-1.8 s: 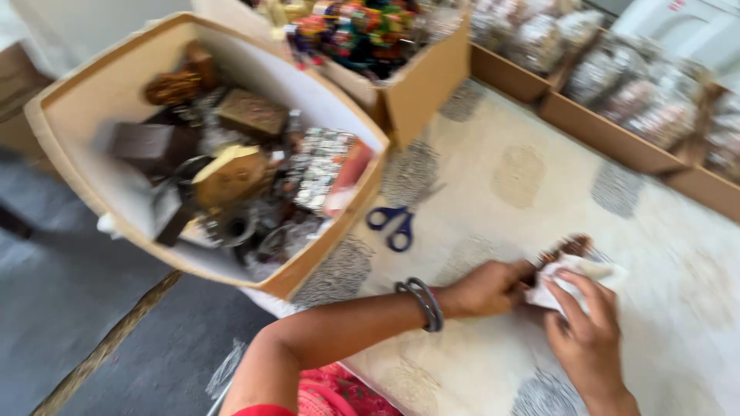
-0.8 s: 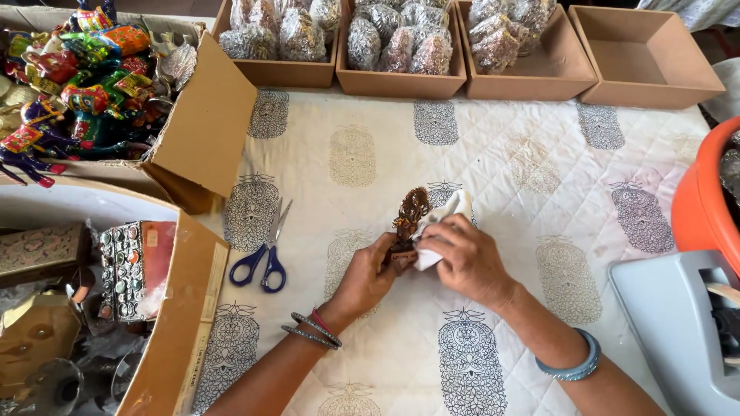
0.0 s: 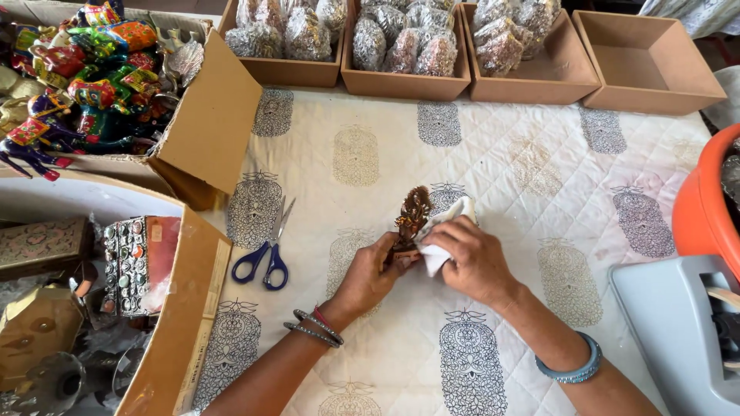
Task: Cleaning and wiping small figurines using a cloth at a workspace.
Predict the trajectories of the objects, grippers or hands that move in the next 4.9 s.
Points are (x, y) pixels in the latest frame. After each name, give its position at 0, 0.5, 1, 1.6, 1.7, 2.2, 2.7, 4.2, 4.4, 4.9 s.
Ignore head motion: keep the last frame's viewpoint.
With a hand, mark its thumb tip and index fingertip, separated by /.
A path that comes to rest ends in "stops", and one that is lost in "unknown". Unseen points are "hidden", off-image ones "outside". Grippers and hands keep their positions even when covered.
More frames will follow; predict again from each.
small bronze deity figurine: (412, 222) (408, 244) (405, 216) (409, 213) (408, 216) (405, 239) (407, 222) (410, 209) (412, 212) (379, 216)
white wiping cloth: (446, 229) (451, 210) (442, 220) (429, 232) (437, 229) (448, 205) (447, 221) (444, 227) (439, 235) (410, 253)
left hand: (406, 261)/(405, 242) (407, 264)/(408, 244) (403, 256)/(404, 242) (394, 258)/(398, 239) (398, 257)/(400, 239) (403, 259)/(403, 242) (405, 254)/(405, 241) (395, 244)/(400, 230) (391, 245)/(399, 225) (375, 226)/(393, 219)
right hand: (450, 252)/(426, 240) (443, 238)/(422, 223) (439, 245)/(428, 214) (425, 261)/(403, 247) (431, 259)/(411, 244) (441, 239)/(416, 218) (455, 242)/(435, 234) (445, 230)/(439, 209) (429, 243)/(424, 221) (413, 282)/(398, 259)

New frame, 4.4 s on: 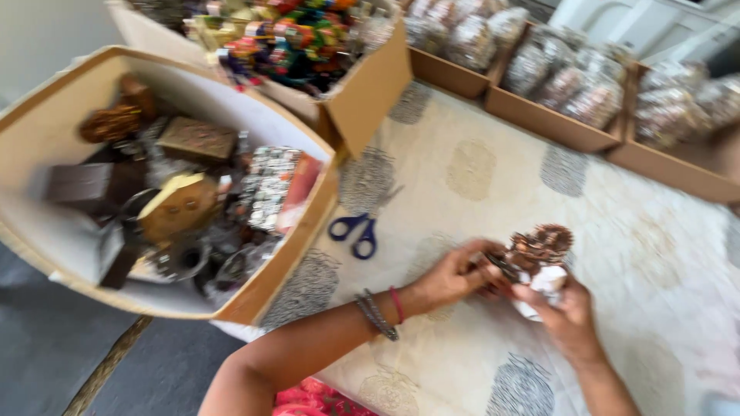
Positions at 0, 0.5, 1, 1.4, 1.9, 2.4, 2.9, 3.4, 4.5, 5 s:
small bronze deity figurine: (533, 253) (495, 242) (503, 277) (495, 261) (489, 280) (495, 287) (490, 255) (492, 248) (508, 243) (505, 255)
white wiping cloth: (543, 287) (512, 290) (544, 269) (521, 284) (554, 266) (572, 264) (523, 286) (504, 286) (540, 288) (563, 252)
left hand: (500, 274)/(511, 259) (492, 250)/(503, 251) (507, 269)/(511, 279) (484, 247)/(473, 283) (490, 252)/(506, 276) (495, 256)/(511, 277) (476, 229)/(507, 233) (476, 231)/(501, 220) (498, 261)/(497, 219) (491, 268)/(496, 241)
right hand: (530, 290)/(533, 267) (502, 318)/(498, 290) (518, 305)/(513, 266) (505, 319)/(493, 299) (532, 299)/(523, 265) (535, 290)/(518, 264) (496, 310)/(479, 292) (490, 316)/(474, 286) (526, 290)/(539, 268) (533, 287)/(565, 250)

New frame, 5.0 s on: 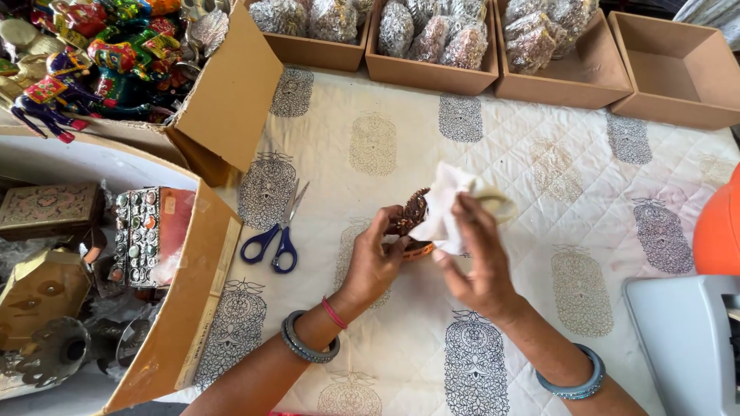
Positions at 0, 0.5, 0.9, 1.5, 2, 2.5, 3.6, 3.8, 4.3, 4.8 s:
small bronze deity figurine: (414, 222) (413, 215) (415, 243) (418, 219) (418, 214) (418, 231) (422, 223) (416, 218) (428, 202) (419, 221)
white wiping cloth: (457, 206) (460, 218) (472, 200) (473, 215) (459, 218) (475, 200) (486, 201) (476, 212) (467, 210) (473, 213)
left hand: (404, 239)/(402, 211) (412, 253)/(406, 195) (416, 258)/(421, 204) (408, 255)/(412, 191) (398, 256)/(409, 191) (412, 255)/(417, 197) (416, 256)/(419, 203) (410, 255)/(405, 197) (415, 259)/(414, 195) (410, 259)/(407, 191)
right hand: (443, 247)/(455, 205) (451, 253)/(436, 226) (446, 244)/(426, 217) (453, 250)/(438, 238) (437, 256)/(422, 243) (453, 238)/(435, 211) (461, 229)/(443, 202) (451, 243)/(435, 219) (443, 251)/(424, 230) (450, 248)/(438, 242)

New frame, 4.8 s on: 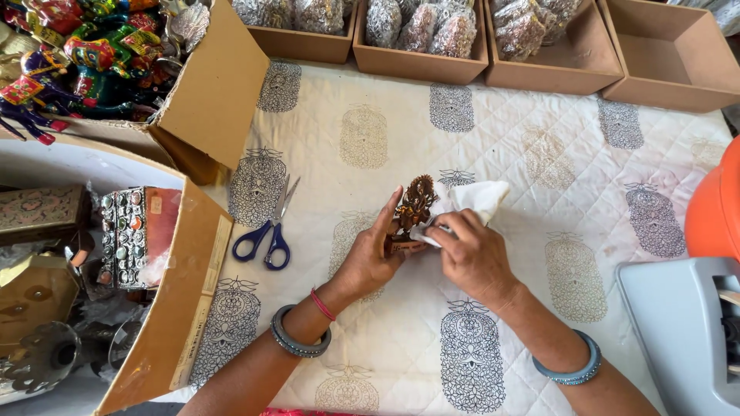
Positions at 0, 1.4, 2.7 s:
small bronze deity figurine: (410, 214) (411, 221) (449, 186)
white wiping cloth: (465, 205) (493, 181) (614, 198)
left hand: (402, 253)/(397, 184) (403, 251)/(408, 195) (438, 208)/(444, 176)
right hand: (442, 240)/(431, 234) (462, 223)/(445, 205) (488, 210)/(493, 194)

